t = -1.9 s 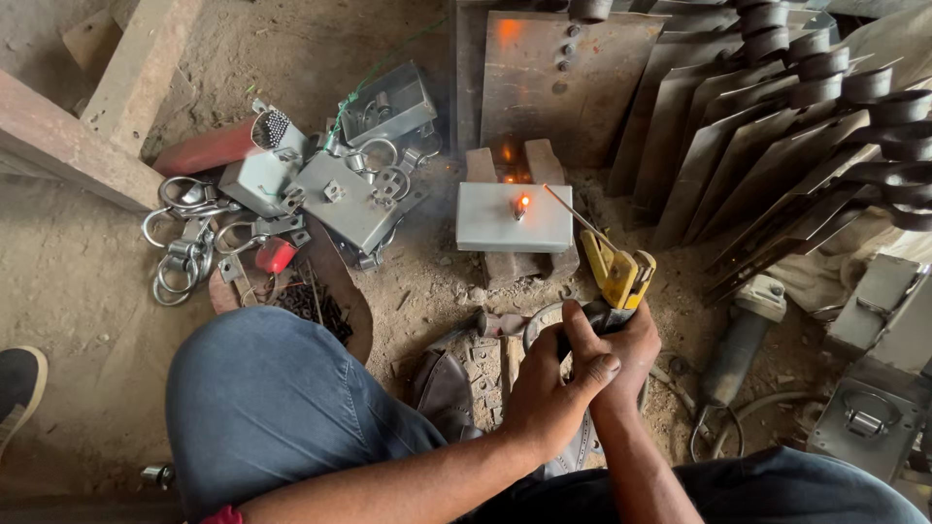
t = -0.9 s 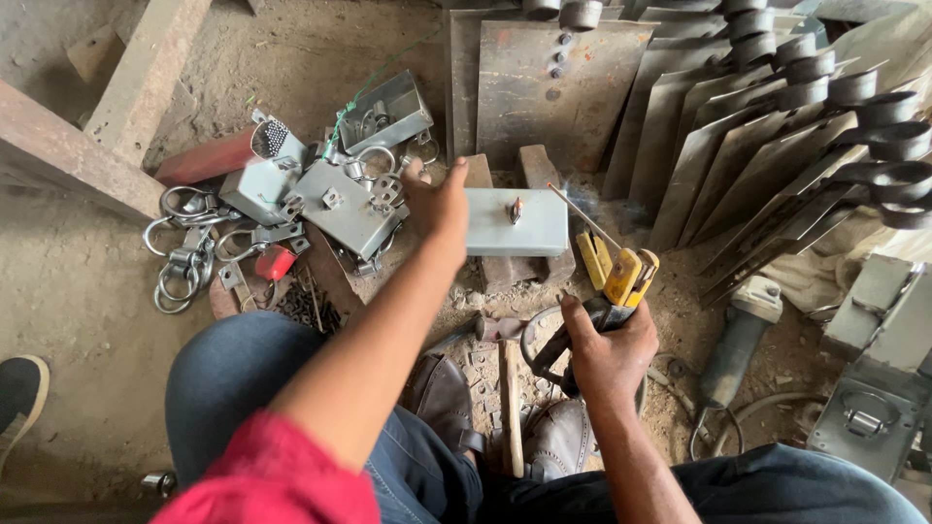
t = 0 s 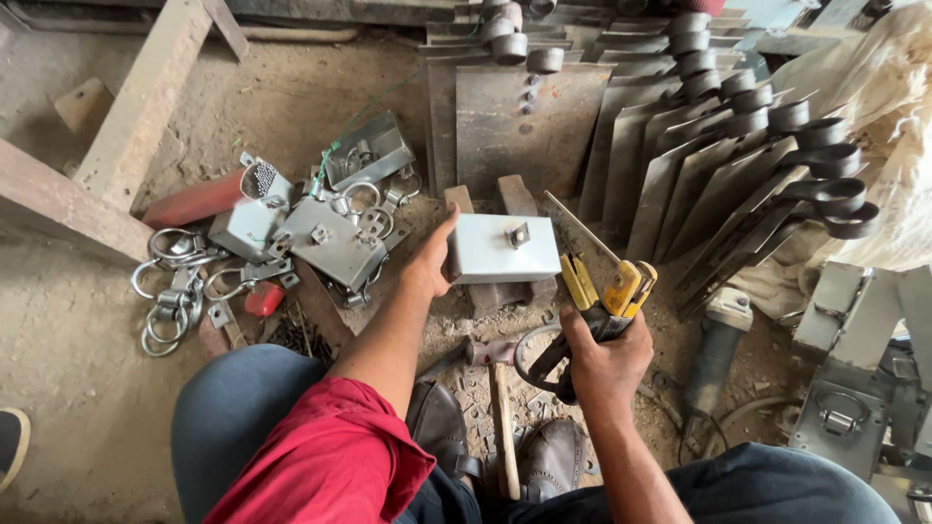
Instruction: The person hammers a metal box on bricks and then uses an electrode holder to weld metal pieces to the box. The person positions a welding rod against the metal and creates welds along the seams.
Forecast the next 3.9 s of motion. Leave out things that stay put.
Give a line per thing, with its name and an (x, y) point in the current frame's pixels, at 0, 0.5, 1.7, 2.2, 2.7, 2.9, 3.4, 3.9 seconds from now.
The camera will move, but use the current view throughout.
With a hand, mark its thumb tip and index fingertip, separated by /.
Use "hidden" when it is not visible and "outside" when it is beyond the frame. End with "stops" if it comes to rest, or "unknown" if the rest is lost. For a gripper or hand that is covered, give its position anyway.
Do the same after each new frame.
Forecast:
grey metal box with lug: (505, 247) (491, 237) stops
yellow and black electrode holder with rod: (615, 309) (624, 319) (574, 333) stops
left hand: (454, 208)/(469, 231) (450, 197)/(455, 215) (458, 251)/(462, 255) (464, 247)/(473, 256) stops
right hand: (568, 308)/(591, 306) (577, 318)/(603, 322) (533, 343)/(565, 338) stops

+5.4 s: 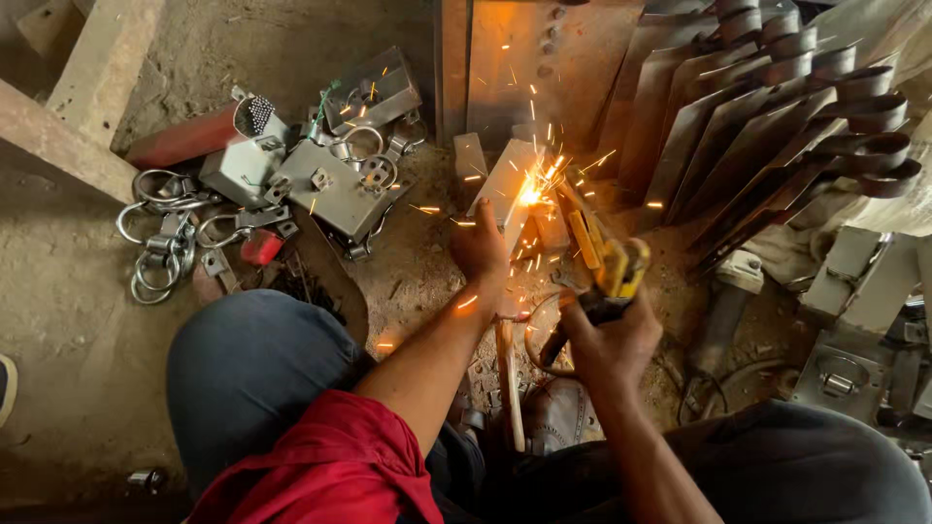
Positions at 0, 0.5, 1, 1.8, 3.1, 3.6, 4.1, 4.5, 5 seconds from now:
grey metal box with lug: (508, 192) (507, 192) (551, 164) (535, 204) (513, 216) stops
yellow and black electrode holder with rod: (615, 290) (625, 284) (735, 302) (760, 318) (588, 280) (589, 281) (587, 280) (602, 280) (589, 279)
left hand: (485, 199)/(486, 208) (480, 199)/(479, 209) (478, 175)/(486, 172) (468, 185)/(488, 188) (453, 205)/(469, 226) (450, 210)/(446, 245) (455, 206)/(465, 222) (449, 209)/(453, 232) (451, 208)/(451, 237)
right hand: (570, 301)/(595, 292) (578, 284)/(610, 281) (681, 286)/(709, 302) (706, 297)/(729, 315) (548, 292)/(575, 285) (547, 294)/(573, 293) (541, 292)/(572, 292) (554, 286)/(581, 288) (546, 288)/(569, 286)

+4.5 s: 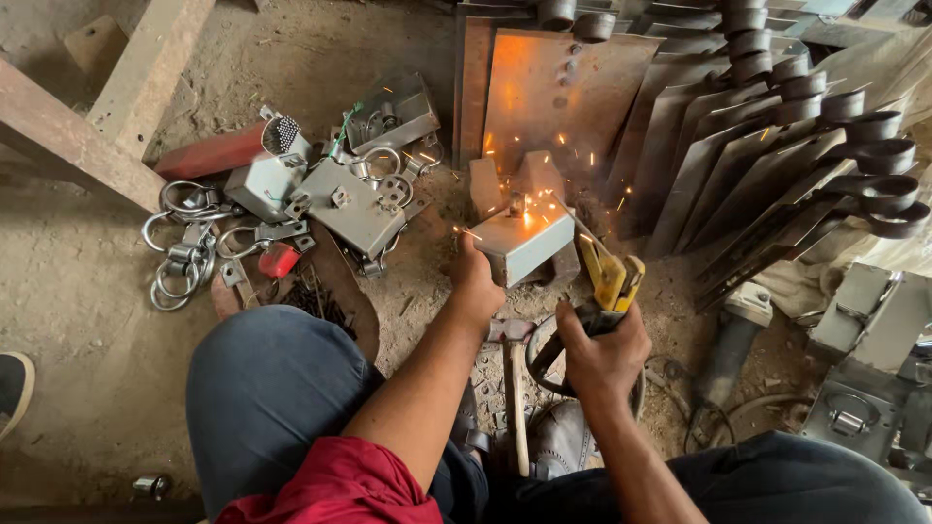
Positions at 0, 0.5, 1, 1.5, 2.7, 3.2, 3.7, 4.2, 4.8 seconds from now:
yellow and black electrode holder with rod: (612, 303) (598, 301) (598, 302) (612, 301) (616, 296) (622, 295) (639, 293) (675, 302) (650, 324)
left hand: (461, 227)/(463, 249) (463, 226)/(460, 254) (467, 228)/(483, 242) (459, 226)/(474, 240) (456, 226)/(450, 257) (459, 230)/(451, 262) (456, 232)/(470, 249) (488, 192)/(484, 200) (484, 180)/(461, 192)
right hand: (564, 307)/(589, 310) (555, 309)/(578, 308) (554, 311)/(577, 310) (570, 307)/(593, 309) (576, 301)/(597, 302) (578, 295)/(597, 299) (590, 290)/(610, 285) (624, 293)/(643, 304) (610, 319)/(620, 317)

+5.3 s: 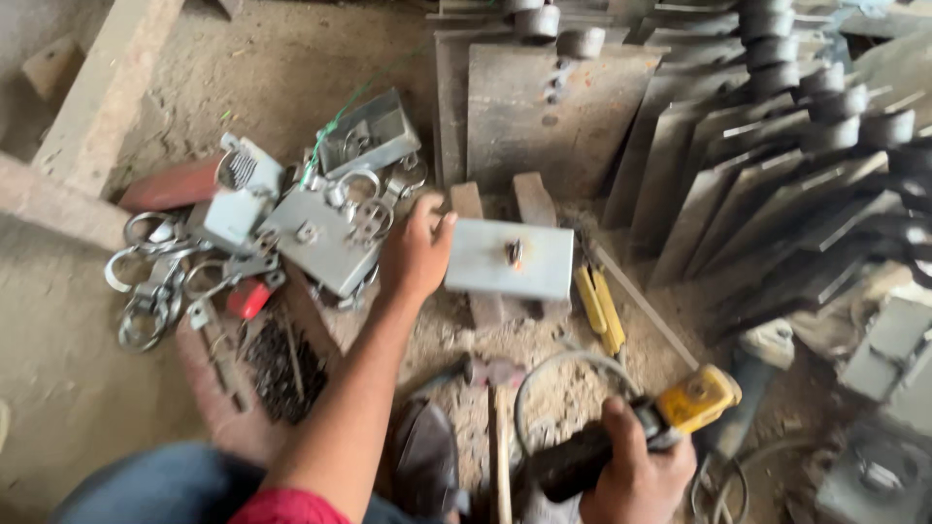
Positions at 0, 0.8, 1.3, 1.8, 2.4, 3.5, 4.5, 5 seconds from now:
yellow and black electrode holder with rod: (664, 418) (702, 464) (690, 449) (668, 438) (685, 432) (672, 430) (670, 442) (674, 449)
small metal tab with hole: hidden hidden hidden hidden hidden hidden (292, 247) (491, 311)
left hand: (451, 218)/(438, 203) (327, 329)/(332, 310) (307, 290)/(316, 286) (281, 327)/(281, 316) (291, 325)/(294, 308) (218, 303)/(208, 297) (297, 265)/(284, 262) (480, 324)/(486, 329)
right hand: (613, 411)/(623, 417) (652, 440)/(667, 451) (642, 427)/(651, 440) (616, 431)/(623, 432) (627, 428)/(636, 425) (625, 419)/(634, 420) (617, 424)/(634, 432) (617, 431)/(640, 440)

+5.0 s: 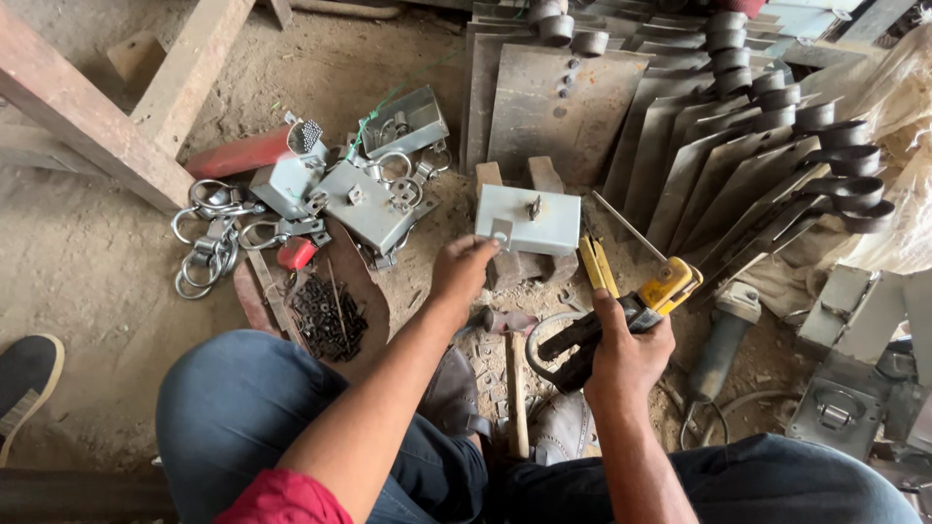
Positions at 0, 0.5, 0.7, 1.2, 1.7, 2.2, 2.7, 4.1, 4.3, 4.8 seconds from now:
yellow and black electrode holder with rod: (648, 304) (650, 299) (657, 303) (641, 313) (650, 286) (610, 225) (566, 249) (556, 255) stops
small metal tab with hole: (501, 234) (498, 238) (505, 242) (498, 241) (490, 245) stops
left hand: (492, 244)/(496, 251) (498, 250)/(498, 250) (504, 255)/(502, 253) (497, 250)/(497, 256) (490, 255)/(488, 260) stops
right hand: (605, 295)/(623, 306) (616, 287)/(635, 290) (627, 288)/(634, 295) (610, 302)/(616, 306) (606, 291)/(622, 292) (575, 260)/(603, 252) (531, 275)/(562, 275) (522, 284)/(553, 282) stops

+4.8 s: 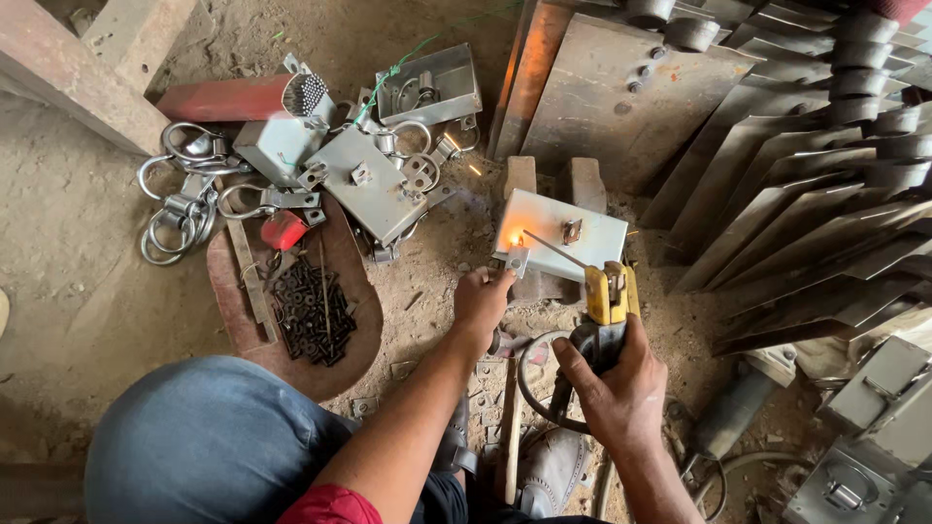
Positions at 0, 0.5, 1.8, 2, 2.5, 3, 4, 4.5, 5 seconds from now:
yellow and black electrode holder with rod: (607, 317) (612, 315) (622, 311) (611, 315) (604, 315) (620, 309) (601, 314) (599, 315) (626, 309)
right hand: (559, 342)/(594, 342) (566, 337)/(597, 335) (571, 337)/(604, 329) (565, 338)/(596, 336) (560, 341)/(594, 344) (572, 335)/(593, 335) (558, 342)/(595, 336) (557, 340)/(591, 333) (585, 328)/(596, 324)

